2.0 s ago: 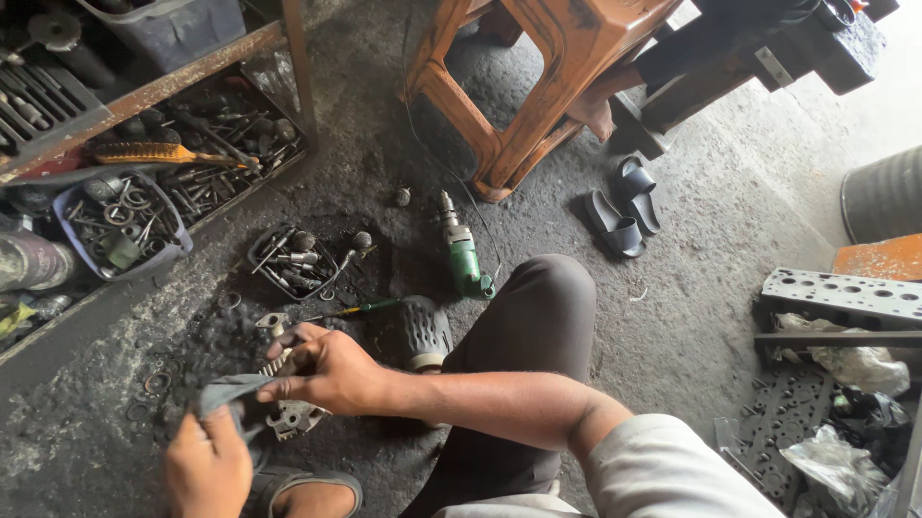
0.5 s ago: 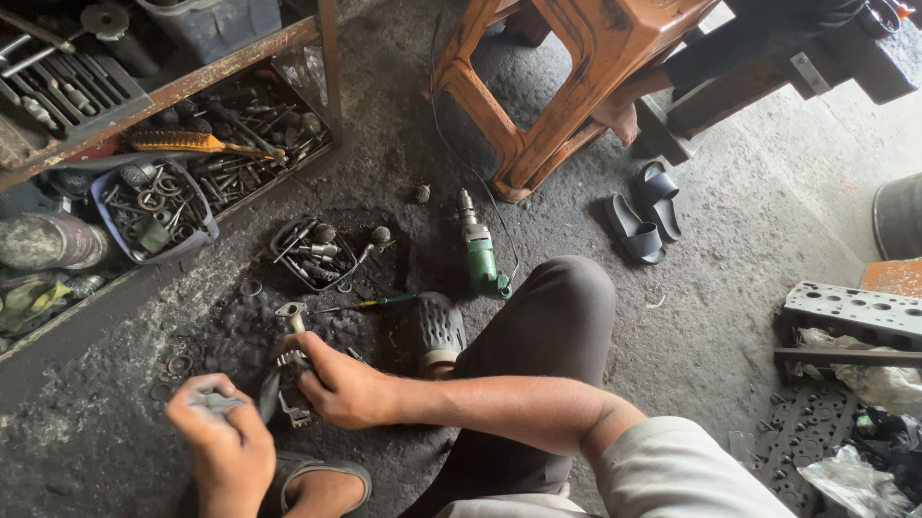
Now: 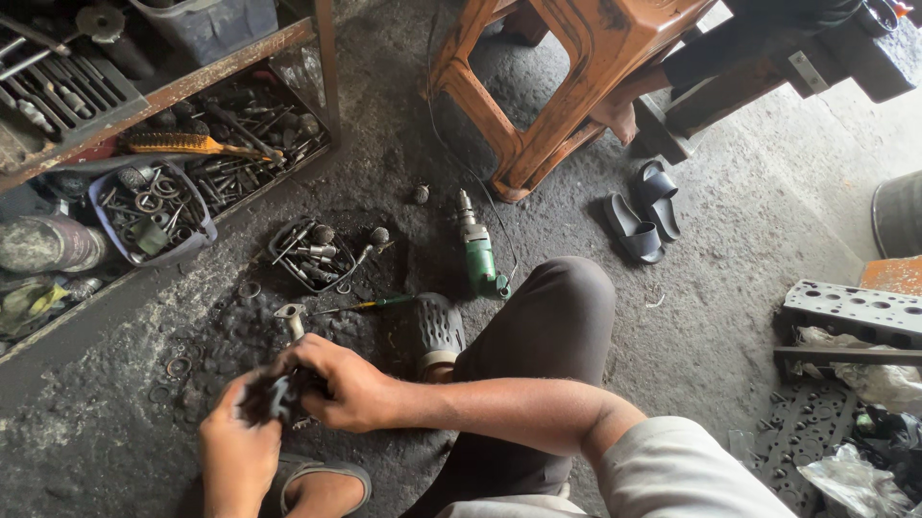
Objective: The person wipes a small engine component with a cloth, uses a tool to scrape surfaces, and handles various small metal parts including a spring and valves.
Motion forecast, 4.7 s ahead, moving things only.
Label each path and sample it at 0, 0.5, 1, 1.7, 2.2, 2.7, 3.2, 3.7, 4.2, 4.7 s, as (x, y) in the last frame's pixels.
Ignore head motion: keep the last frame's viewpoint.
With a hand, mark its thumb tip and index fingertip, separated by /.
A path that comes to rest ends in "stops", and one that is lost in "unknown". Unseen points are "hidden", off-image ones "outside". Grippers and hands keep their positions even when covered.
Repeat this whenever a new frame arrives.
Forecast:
dark grey cloth rag: (268, 399) (274, 403) (289, 392) (241, 391) (233, 393) (260, 386) (265, 370) (234, 411) (72, 386) hidden
left hand: (272, 415)/(268, 372) (274, 394)/(284, 377) (305, 387)/(288, 372) (223, 389)/(249, 386) (237, 411)/(224, 378) (276, 410)/(236, 361) (266, 390)/(239, 355) (252, 394)/(245, 391) (67, 447)/(44, 476) (244, 485)/(209, 458)
right hand: (307, 400)/(281, 371) (303, 393)/(283, 380) (309, 392)/(306, 376) (288, 427)/(258, 374) (284, 455)/(243, 416) (285, 396)/(295, 382) (286, 373)/(277, 368) (275, 404)/(278, 386) (299, 364)/(296, 369) (307, 346)/(305, 348)

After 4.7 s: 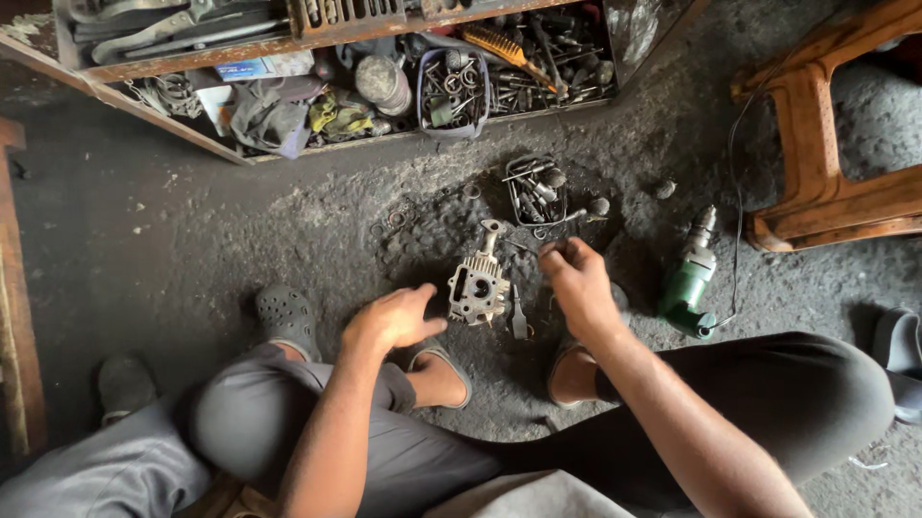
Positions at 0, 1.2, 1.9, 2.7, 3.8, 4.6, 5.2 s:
flat metal scraper: (519, 315) (519, 315) (508, 299) (512, 254) (538, 294) (600, 271) (660, 226)
left hand: (442, 319)/(429, 284) (428, 292)/(414, 254) (420, 290)/(405, 251) (434, 299)/(422, 260) (444, 292)/(444, 304) (413, 269)/(421, 264) (399, 276)/(400, 279)
right hand: (545, 254)/(541, 255) (528, 288)/(536, 281) (502, 297)/(518, 291) (509, 266)/(531, 265) (534, 268)/(532, 291) (600, 272)/(587, 285) (640, 243)/(632, 266)

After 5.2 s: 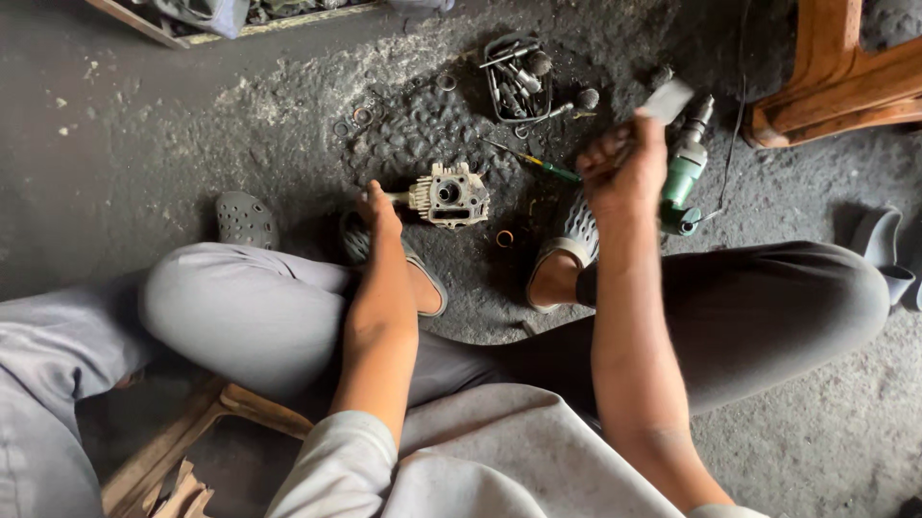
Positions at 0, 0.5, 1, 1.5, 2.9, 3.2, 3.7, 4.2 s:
finned metal cylinder head: (448, 196) (456, 211) (449, 198) (442, 164) (447, 173) stops
flat metal scraper: (653, 115) (622, 146) (687, 127) (498, 161) (450, 182) (448, 181) stops
left hand: (372, 181)/(374, 186) (411, 226)/(399, 222) (426, 237)/(408, 220) (443, 210)/(425, 207) (450, 208)/(425, 203) (429, 205)/(437, 211) (450, 212)/(431, 209) (451, 214)/(428, 210)
right hand: (638, 115)/(628, 142) (606, 137)/(595, 146) (658, 119)/(631, 123) (497, 181)/(502, 166) (449, 190)/(459, 208) (447, 184)/(457, 196) (444, 180)/(455, 202) (449, 201)/(450, 201)

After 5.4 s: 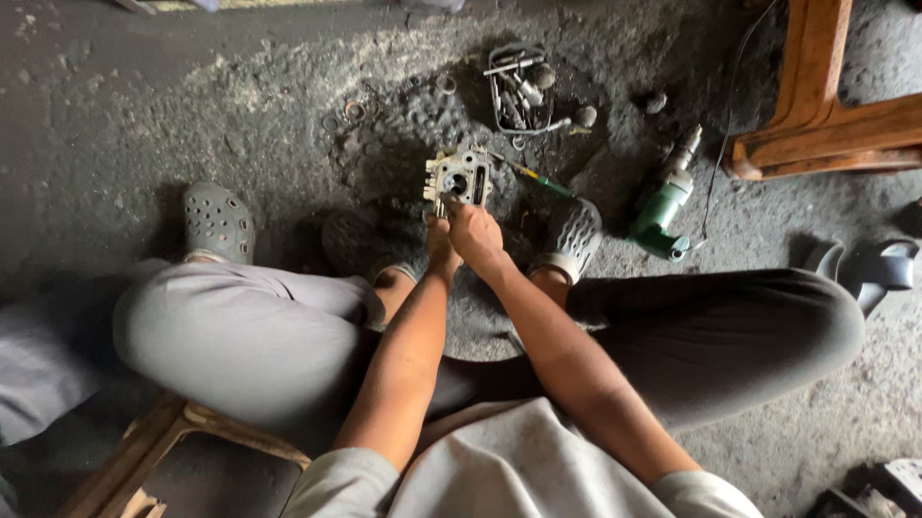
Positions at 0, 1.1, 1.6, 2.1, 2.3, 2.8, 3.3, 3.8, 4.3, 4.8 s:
flat metal scraper: (452, 201) (455, 197) (453, 194) (453, 193) (456, 188) (453, 186) (459, 163) (470, 166) (472, 163) (479, 168)
left hand: (462, 214)/(454, 221) (466, 221)/(463, 198) (472, 218)/(465, 194) (464, 199)/(459, 194) (466, 202)/(461, 189) (478, 202)/(470, 191) (467, 227)/(440, 215) (477, 226)/(444, 217) stops
right hand: (444, 212)/(445, 202) (452, 207)/(453, 196) (441, 220)/(453, 196) (449, 213)/(459, 190) (449, 206)/(460, 184) (455, 193)/(465, 176) (460, 179)/(461, 194) (468, 174)/(471, 193) (469, 170)/(471, 171) (481, 178)/(468, 162)

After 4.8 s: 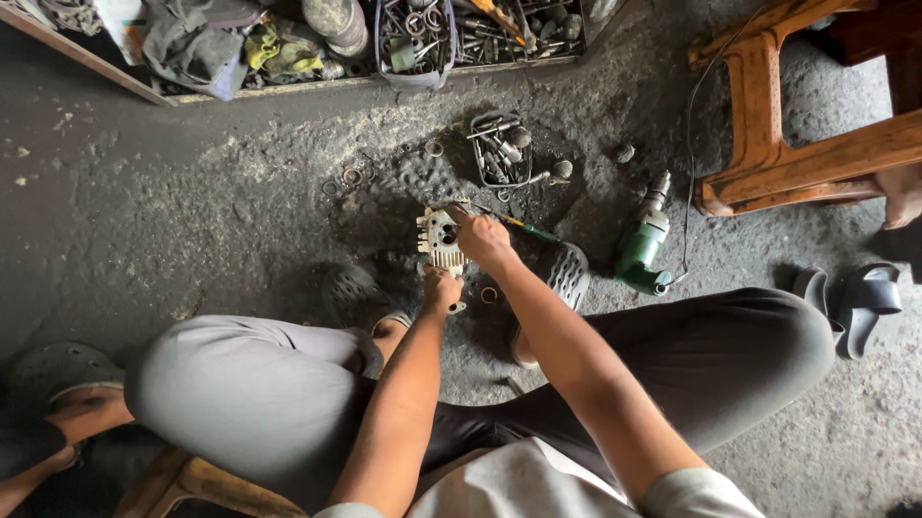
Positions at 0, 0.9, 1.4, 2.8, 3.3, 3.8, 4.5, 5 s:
finned metal cylinder head: (444, 235) (428, 247) (426, 246) (416, 252) stops
flat metal scraper: (460, 214) (456, 225) (449, 226) (434, 227) (440, 225) (434, 232) (425, 231) (427, 232)
left hand: (463, 275)/(428, 264) (409, 275)/(398, 276) (413, 274)/(405, 275) (406, 290)/(393, 287) stops
right hand: (462, 223)/(449, 210) (454, 229)/(457, 225) (447, 226)/(447, 222) (437, 233)/(438, 229) (442, 231)/(441, 228) (432, 235)/(432, 230) (425, 244)/(438, 239) (424, 233)/(436, 227)

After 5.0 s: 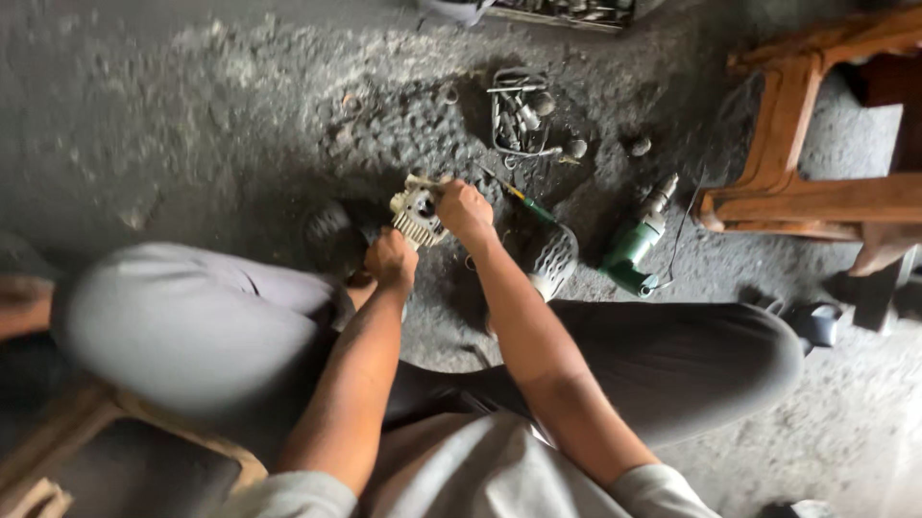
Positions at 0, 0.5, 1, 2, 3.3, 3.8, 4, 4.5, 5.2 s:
flat metal scraper: (438, 190) (433, 186) (441, 198) (451, 196) (425, 202) (423, 197) (418, 192) (417, 191) (424, 196)
right hand: (436, 190)/(448, 186) (433, 196)/(442, 197) (435, 194)/(450, 194) (446, 194)/(455, 191) (414, 202)/(425, 200) (419, 209)/(429, 210) (418, 209)/(429, 209) (418, 205)/(425, 203) (422, 215)/(423, 205)

